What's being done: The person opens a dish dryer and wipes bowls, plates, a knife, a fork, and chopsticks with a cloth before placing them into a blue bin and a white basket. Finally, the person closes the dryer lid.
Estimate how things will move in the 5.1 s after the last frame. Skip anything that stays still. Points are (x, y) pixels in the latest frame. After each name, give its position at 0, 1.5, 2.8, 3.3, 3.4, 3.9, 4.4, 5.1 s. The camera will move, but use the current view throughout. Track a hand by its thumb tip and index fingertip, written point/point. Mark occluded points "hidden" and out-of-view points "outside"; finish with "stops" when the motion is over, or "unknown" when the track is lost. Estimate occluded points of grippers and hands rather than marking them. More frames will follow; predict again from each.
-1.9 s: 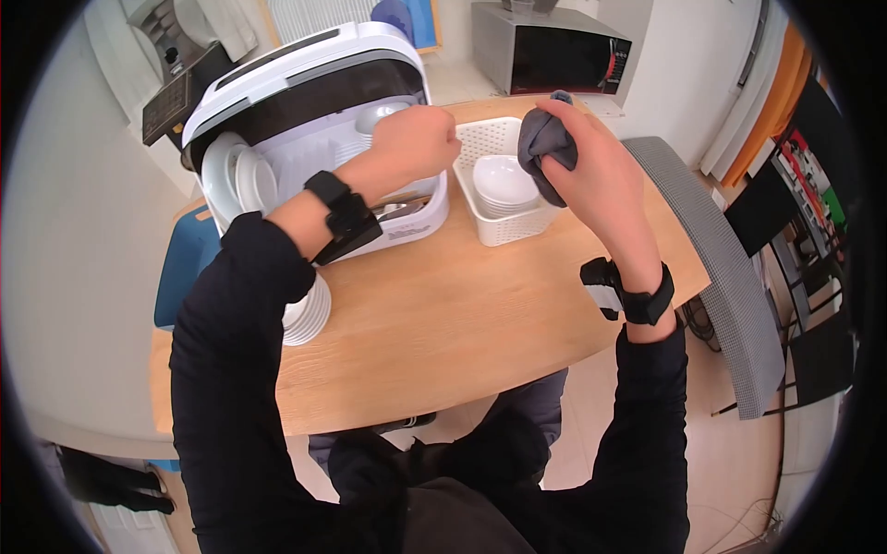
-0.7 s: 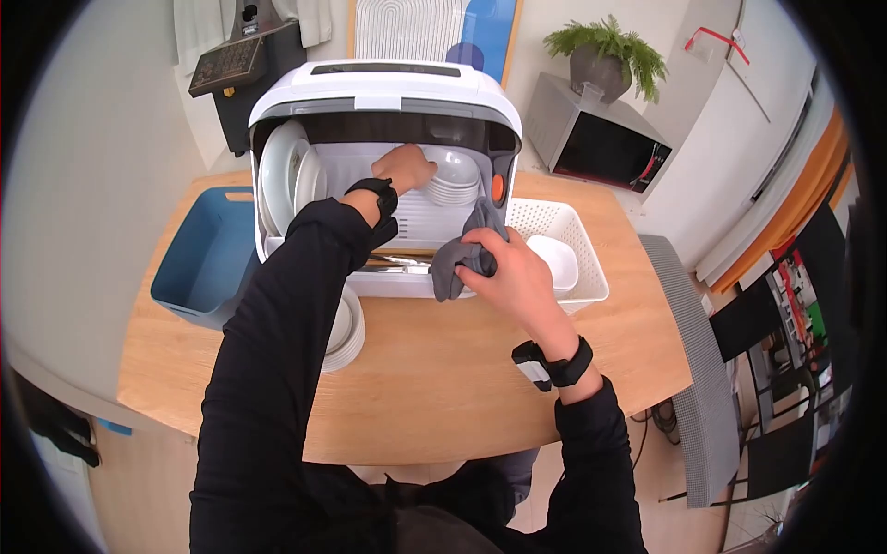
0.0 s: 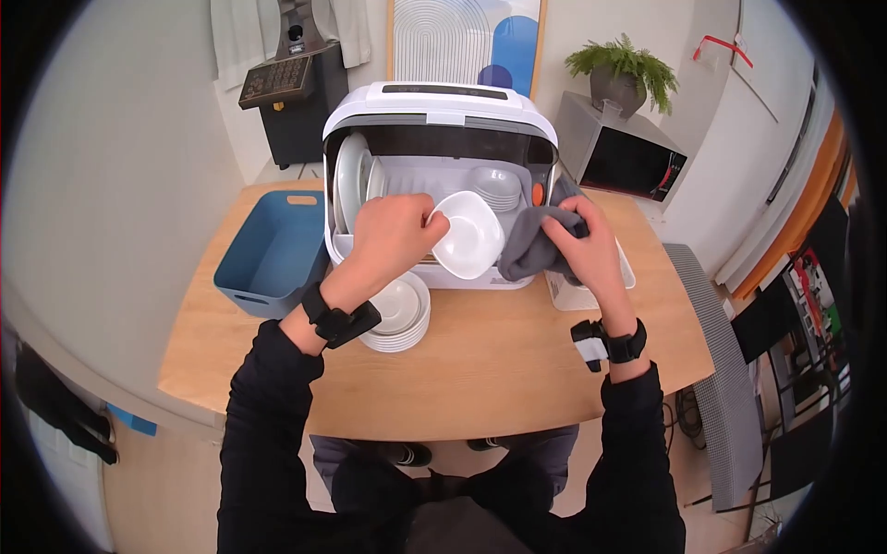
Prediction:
gray cloth: (535, 238) (462, 230) (489, 202) (482, 185) (490, 196) (494, 194) (508, 193) (511, 230)
small white square bowl: (467, 234) (439, 201) (449, 214) (460, 222) (449, 224) (460, 210) (462, 204) (437, 226)
left hand: (438, 218)/(420, 227) (408, 215)/(405, 220) (395, 213)/(411, 177) (416, 222)/(432, 196) (412, 218)/(426, 185) (407, 214)/(419, 193) (398, 199)/(399, 195) (406, 195)/(416, 212)
right hand: (545, 225)/(559, 217) (455, 220)/(464, 198) (478, 214)/(486, 182) (461, 227)/(471, 189) (465, 223)/(478, 183) (471, 217)/(483, 180) (488, 209)/(502, 172) (521, 222)/(526, 192)

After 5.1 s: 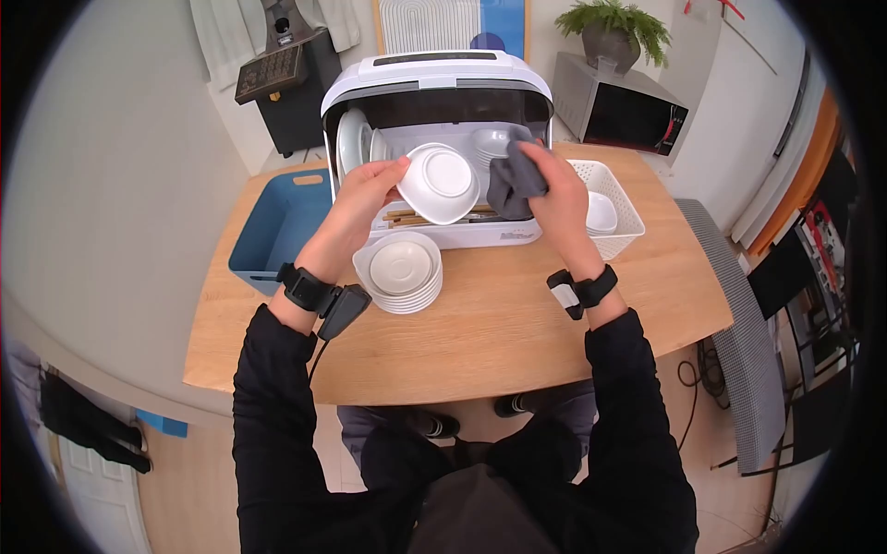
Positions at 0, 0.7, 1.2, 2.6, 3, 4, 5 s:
gray cloth: (513, 180) (458, 162) (478, 155) (475, 192) (453, 157) (462, 172) (487, 189)
small white square bowl: (439, 183) (443, 150) (444, 153) (452, 148) (432, 134) (435, 141) (445, 160)
left hand: (406, 156)/(418, 172) (433, 161)/(436, 159) (437, 164)/(432, 162) (441, 179)/(441, 170) (415, 166)/(412, 154) (428, 164)/(425, 152) (439, 192)/(434, 163)
right hand: (522, 173)/(523, 142) (457, 173)/(470, 137) (474, 130)/(473, 121) (483, 141)/(458, 143) (433, 166)/(458, 132) (461, 134)/(463, 121) (479, 157)/(471, 139)

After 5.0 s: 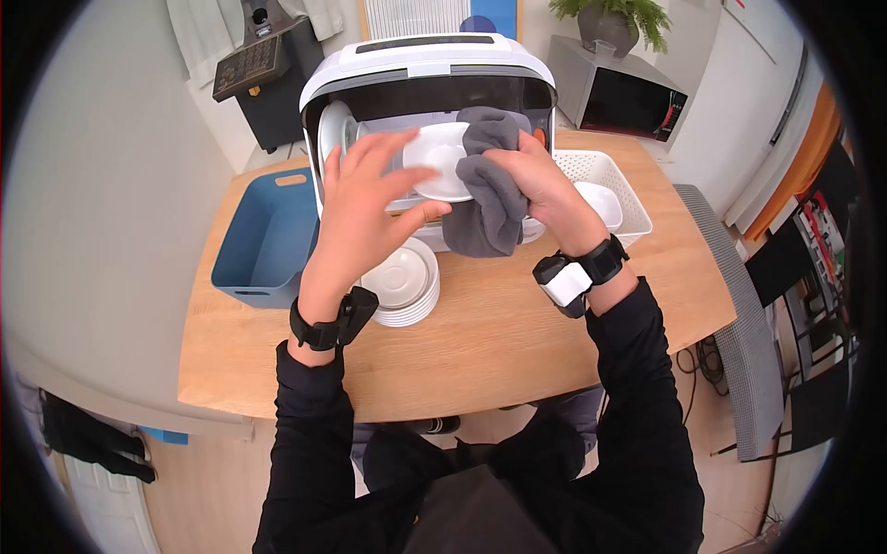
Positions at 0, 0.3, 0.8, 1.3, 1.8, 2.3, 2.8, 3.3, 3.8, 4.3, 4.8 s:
gray cloth: (488, 191) (474, 183) (448, 189) (521, 233) (645, 261) (680, 239) (676, 232) (637, 213) (489, 176) (506, 197) (586, 219)
small white square bowl: (441, 161) (432, 158) (458, 237) (497, 178) (626, 197) (613, 203) (615, 205) stops
left hand: (435, 198)/(428, 166) (416, 182)/(402, 162) (411, 203)/(415, 177) (407, 169)/(406, 141) (585, 168)/(591, 158) (580, 178)/(585, 177) (576, 185)/(579, 183) (576, 185)/(579, 179) (482, 187)/(484, 181) (506, 170)/(512, 144) (478, 130)/(460, 139)
right hand: (479, 155)/(468, 134) (469, 156)/(469, 123) (449, 186)/(454, 158) (530, 206)/(530, 174) (661, 238)/(656, 233) (701, 232)/(702, 207) (697, 226)/(697, 199) (656, 198)/(661, 178) (495, 151)/(506, 138) (514, 173)/(520, 148) (600, 196)/(601, 170)

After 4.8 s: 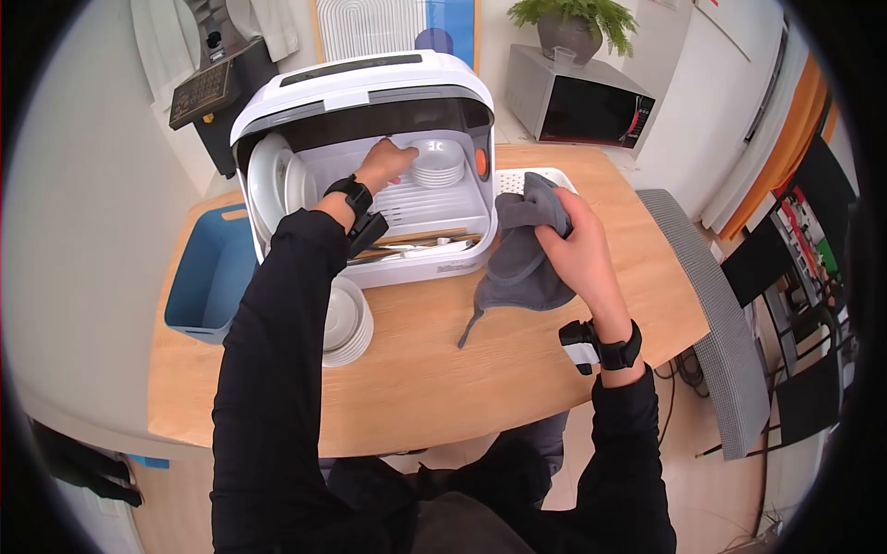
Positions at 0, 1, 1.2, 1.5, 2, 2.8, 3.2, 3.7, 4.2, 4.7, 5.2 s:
gray cloth: (524, 252) (462, 280) (468, 280) (454, 218) (427, 257) (432, 260) (427, 286) (420, 293) (419, 288) (416, 286) (412, 277)
small white square bowl: (437, 154) (373, 183) (372, 208) (404, 251) (388, 233) (415, 272) (411, 236) (404, 255) (403, 254) (397, 256) (394, 246)
left hand: (416, 154)/(400, 164) (334, 187)/(335, 180) (327, 210)/(326, 200) (357, 246)/(362, 237) (364, 237)/(366, 226) (387, 270)/(392, 238) (394, 255)/(392, 232) (384, 264)/(384, 245) (386, 264)/(381, 252) (375, 269)/(370, 261) (376, 273)/(368, 253)
right hand: (539, 225)/(541, 195) (487, 216)/(481, 208) (492, 199)/(487, 191) (462, 192)/(470, 157) (425, 247)/(436, 202) (435, 244)/(436, 215) (435, 248)/(430, 211) (427, 261)/(407, 228) (429, 260)/(400, 235) (427, 259)/(395, 241) (427, 254)/(397, 233)

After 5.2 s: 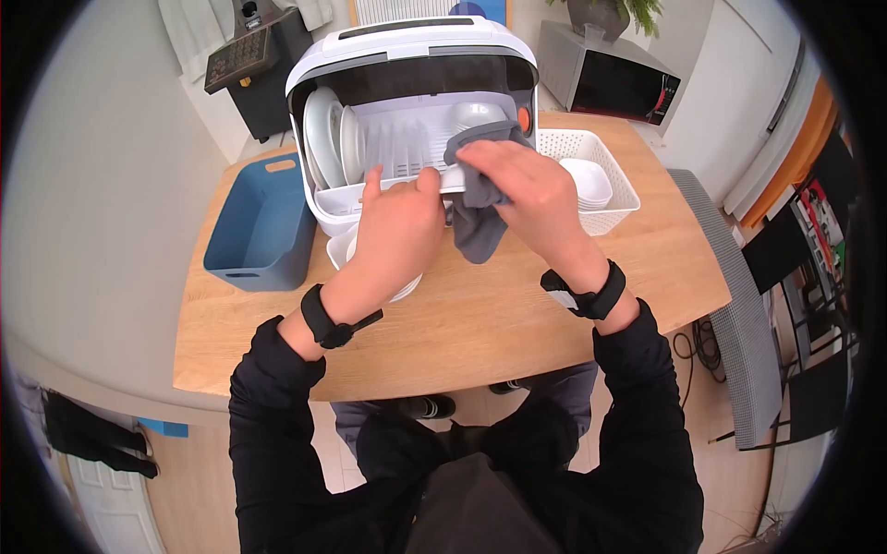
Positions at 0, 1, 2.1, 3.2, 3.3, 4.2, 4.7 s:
gray cloth: (478, 197) (463, 228) (468, 232) (496, 192) (484, 190) (509, 192) (528, 213)
small white square bowl: (452, 180) (443, 191) (445, 200) (428, 166) (437, 165) (480, 164) (473, 171)
left hand: (435, 203)/(430, 184) (428, 207)/(422, 189) (431, 218)/(421, 198) (394, 133)/(407, 155) (412, 135)/(421, 156) (470, 195)/(464, 184) (462, 205)/(460, 196)
right hand: (490, 179)/(469, 153) (483, 200)/(465, 166) (480, 209)/(455, 174) (523, 176)/(526, 132) (502, 179)/(499, 128) (512, 143)/(499, 129) (526, 165)/(514, 154)

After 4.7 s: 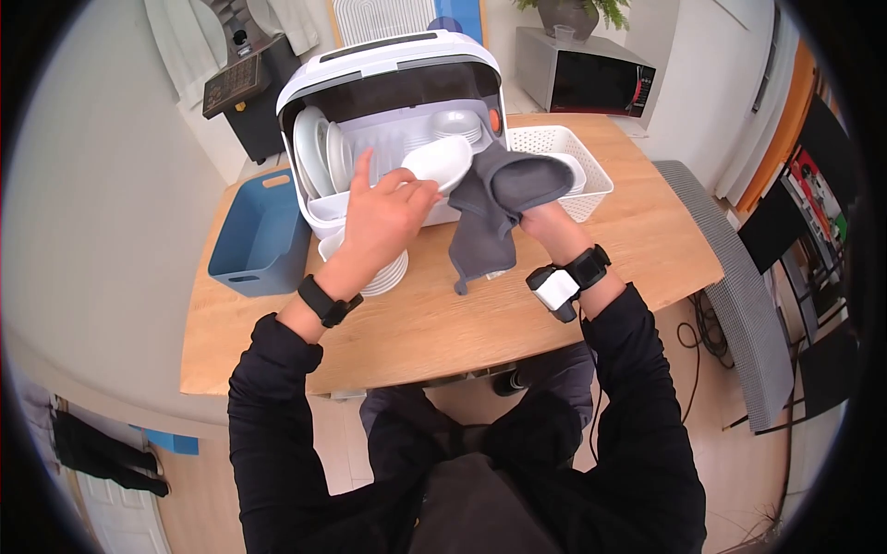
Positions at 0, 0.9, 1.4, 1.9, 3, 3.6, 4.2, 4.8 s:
gray cloth: (499, 201) (604, 237) (609, 238) (593, 222) (573, 180) (496, 145) (372, 142) (412, 151)
small white square bowl: (438, 163) (567, 149) (570, 163) (555, 164) stops
small white square bowl: (456, 122) (456, 122) (456, 122) hidden (456, 125) (416, 145) (360, 124) (389, 129)
left hand: (433, 196)/(430, 187) (555, 163)/(545, 166) (567, 182)/(554, 180) (513, 127)/(505, 132) (436, 112)/(431, 128) (389, 138)/(375, 153) (346, 144)/(333, 159) (379, 157)/(362, 166)
right hand: (491, 157)/(481, 149) (614, 221)/(613, 199) (621, 224)/(618, 201) (611, 203)/(602, 177) (586, 170)/(588, 146) (508, 148)/(501, 125) (384, 168)/(366, 138) (411, 138)/(418, 117)

